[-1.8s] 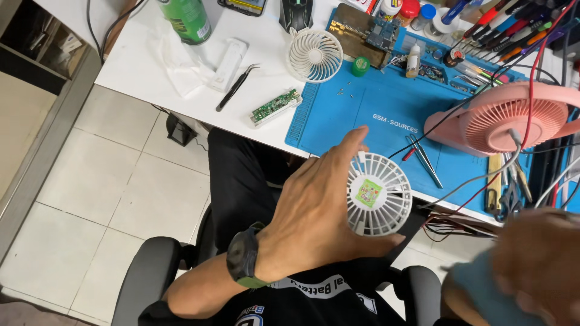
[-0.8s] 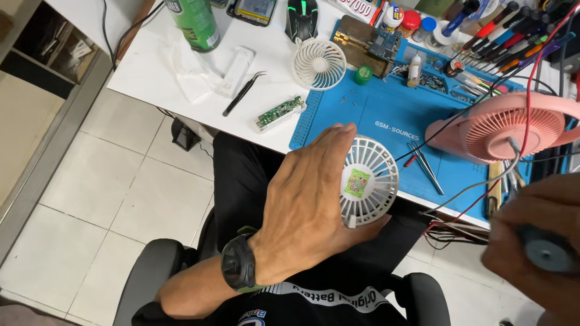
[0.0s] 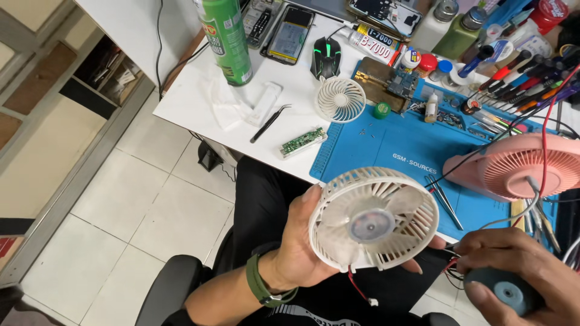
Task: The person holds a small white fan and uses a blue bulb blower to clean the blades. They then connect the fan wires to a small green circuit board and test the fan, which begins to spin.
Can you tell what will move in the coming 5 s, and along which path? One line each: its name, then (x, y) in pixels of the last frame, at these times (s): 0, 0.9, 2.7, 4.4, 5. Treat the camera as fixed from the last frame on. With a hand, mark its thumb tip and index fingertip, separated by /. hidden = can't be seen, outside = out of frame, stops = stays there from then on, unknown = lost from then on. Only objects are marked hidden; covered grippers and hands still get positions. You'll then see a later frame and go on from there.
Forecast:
small white fan head with blades: (372, 220) (354, 199) (384, 226) (326, 201) (379, 180)
blue bulb blower: (503, 292) (447, 294) (532, 292) (563, 203) (556, 203)
left hand: (315, 191)/(394, 193) (299, 179)/(352, 168) (341, 204)/(401, 197) (300, 194)/(323, 182) (322, 159)/(310, 142)
right hand: (471, 290)/(462, 264) (418, 292)/(403, 252) (566, 288)/(551, 289) (579, 233)/(546, 228) (396, 189)/(407, 172)

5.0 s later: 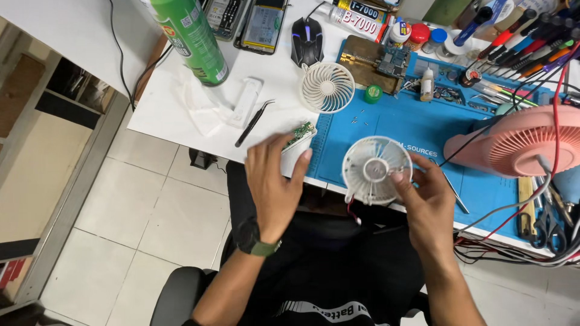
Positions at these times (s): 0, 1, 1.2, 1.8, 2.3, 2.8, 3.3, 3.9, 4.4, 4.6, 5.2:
small white fan head with blades: (377, 170) (393, 149) (393, 149) (394, 155) stops
green circuit board in white casing: (295, 138) (320, 172) (322, 170) (324, 167) (327, 168) (327, 170) (329, 168) (330, 165) (329, 162) stops
left hand: (312, 160)/(298, 144) (323, 188)/(326, 175) (323, 184)/(328, 172) (322, 182)/(331, 170) (326, 185)/(334, 168) (328, 187)/(335, 170) (336, 186)/(335, 171) (334, 184)/(335, 170) (334, 179)/(335, 166) stops
right hand: (395, 181)/(405, 161) (358, 179)/(348, 176) (348, 180)/(346, 177) (349, 181)/(348, 177) (356, 166)/(357, 176) (355, 177)/(351, 179) (351, 178)/(357, 178) (353, 177)/(352, 177) (350, 190)/(353, 165) stops

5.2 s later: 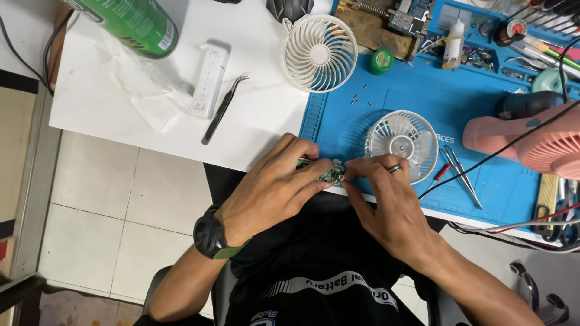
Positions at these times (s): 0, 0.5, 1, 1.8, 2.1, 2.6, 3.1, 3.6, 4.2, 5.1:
small white fan head with blades: (401, 147) (401, 147) (401, 147) (401, 147) (401, 147) (401, 147) (391, 154) (328, 147) (357, 141) (355, 138)
green circuit board in white casing: (322, 171) (314, 175) (318, 176) (319, 176) (332, 205) (381, 227) (382, 228) (388, 208) (376, 217) (374, 223)
left hand: (328, 185)/(331, 171) (322, 193)/(317, 170) (325, 196)/(320, 174) (327, 192)/(320, 174) (342, 216)/(331, 203) (366, 206)/(368, 184) (366, 159)/(363, 132) (317, 178)/(285, 145) (340, 162)/(318, 124) outside
right hand: (349, 188)/(350, 170) (338, 196)/(339, 186) (347, 198)/(346, 197) (337, 206)/(339, 189) (353, 235)/(347, 214) (380, 233)/(371, 214) (382, 229)/(372, 216) (380, 214)/(377, 200) (380, 216)/(371, 199) (391, 225)/(365, 204)

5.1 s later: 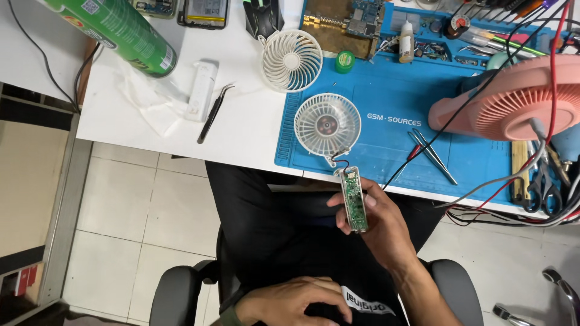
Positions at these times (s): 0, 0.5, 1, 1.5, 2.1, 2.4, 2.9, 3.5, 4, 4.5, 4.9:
left hand: outside (325, 314)/(327, 316) (353, 198)/(347, 172) (349, 195)/(346, 175) (347, 194)/(343, 173) (347, 194)/(342, 173) (343, 191)/(343, 172) (348, 194)/(344, 172) (337, 187)/(341, 172) (339, 187)/(343, 171) (338, 193)/(347, 179)
right hand: (367, 197)/(347, 186) (373, 193)/(346, 188) (351, 223)/(344, 184) (349, 236)/(346, 183) (345, 234)/(351, 176) (345, 235)/(350, 177) (344, 233)/(350, 176) (343, 237)/(350, 176) (341, 241)/(349, 175) (342, 238)/(350, 175) (349, 251)/(369, 180)

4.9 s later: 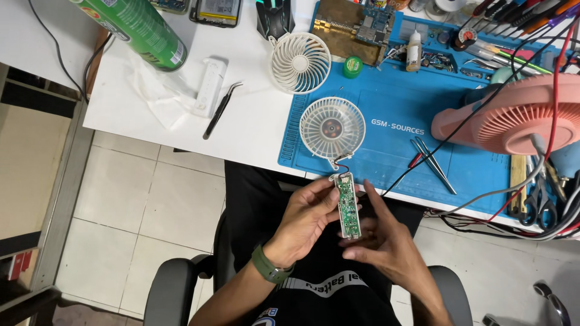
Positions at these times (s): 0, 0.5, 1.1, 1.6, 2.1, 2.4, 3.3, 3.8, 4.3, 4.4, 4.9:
right hand: (347, 256)/(371, 188) outside (343, 325)/outside (379, 254)/(391, 223) (341, 241)/(364, 215) stops

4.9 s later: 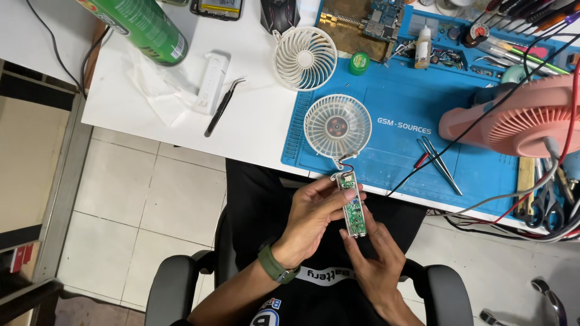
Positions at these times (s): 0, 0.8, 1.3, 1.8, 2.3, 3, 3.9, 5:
small white fan head with blades: (337, 127) (337, 127) (337, 127) (337, 127) (337, 127) (337, 127) (337, 126) (364, 38)
green circuit board in white casing: (352, 205) (351, 205) (351, 204) (352, 205) (351, 205) (355, 204) (370, 199) (406, 149)
left hand: (354, 198)/(357, 185) (347, 190)/(356, 186) (353, 197)/(358, 188) (344, 189)/(353, 189) (349, 194)/(356, 187) (337, 185)/(354, 189) (325, 176)/(344, 73) (352, 116)/outside
right hand: (344, 238)/(367, 214) (344, 239)/(368, 213) (343, 239)/(368, 214) (344, 238)/(368, 214) (344, 239)/(368, 215) (350, 237)/(371, 213) (374, 229)/(386, 203) (399, 191)/(427, 154)

